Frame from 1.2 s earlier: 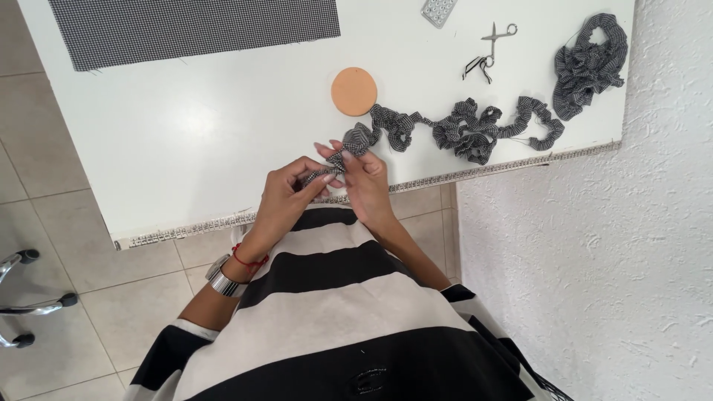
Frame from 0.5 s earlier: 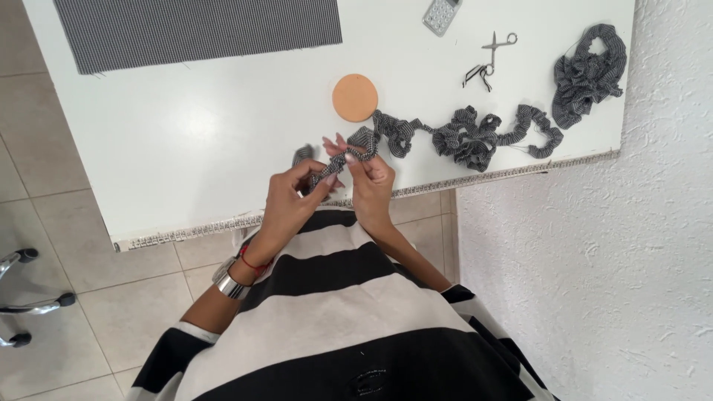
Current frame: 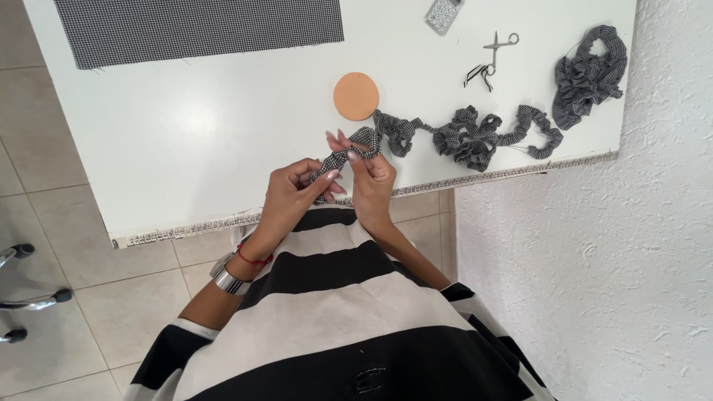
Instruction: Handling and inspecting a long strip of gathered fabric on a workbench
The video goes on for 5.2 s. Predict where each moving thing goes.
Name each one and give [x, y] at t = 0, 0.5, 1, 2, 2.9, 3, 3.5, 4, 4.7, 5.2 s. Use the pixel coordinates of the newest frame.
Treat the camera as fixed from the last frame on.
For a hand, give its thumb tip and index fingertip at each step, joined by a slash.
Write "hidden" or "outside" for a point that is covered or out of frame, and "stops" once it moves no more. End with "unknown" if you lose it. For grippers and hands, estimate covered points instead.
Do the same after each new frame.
long gathered checkered fabric strip: [394, 129] [393, 131] [393, 133] [389, 133] [387, 131] [387, 131] [390, 133] [390, 130] [406, 128] [420, 133]
left hand: [335, 176]/[336, 179] [327, 175]/[331, 164] [338, 175]/[338, 172] [336, 190]/[334, 175] [323, 197]/[323, 191] [323, 191]/[326, 181] [330, 189]/[334, 174] [325, 174]/[316, 177] [378, 181]/[374, 167] [401, 170]/[395, 170]
right hand: [347, 153]/[339, 140] [369, 151]/[339, 128] [342, 153]/[338, 166] [342, 148]/[330, 159] [370, 134]/[348, 144] [368, 136]/[349, 145] [373, 141]/[355, 151] [381, 137]/[362, 142] [394, 140]/[385, 155] [403, 139]/[394, 154]

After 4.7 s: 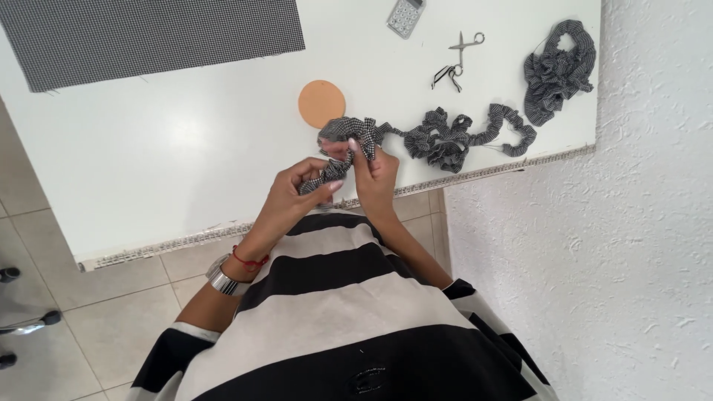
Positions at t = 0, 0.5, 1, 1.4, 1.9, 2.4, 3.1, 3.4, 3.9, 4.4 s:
long gathered checkered fabric strip: [364, 133] [376, 137] [375, 132] [379, 130] [376, 135] [372, 133] [377, 134] stops
left hand: [338, 187]/[334, 174] [360, 176]/[355, 176] [347, 172]/[354, 170] [356, 184]/[354, 178] [346, 176]/[351, 179] [341, 172]/[355, 174] [350, 198]/[349, 173] [363, 169]/[367, 165] [364, 174]/[359, 167] [348, 158]/[355, 162]
right hand: [354, 145]/[346, 161] [358, 144]/[351, 160] [376, 161]/[344, 137] [374, 145]/[352, 129] [358, 141]/[341, 147] [358, 148]/[351, 140] [378, 149]/[376, 138] [371, 152]/[368, 143] [358, 151]/[353, 139] [363, 157]/[350, 131]

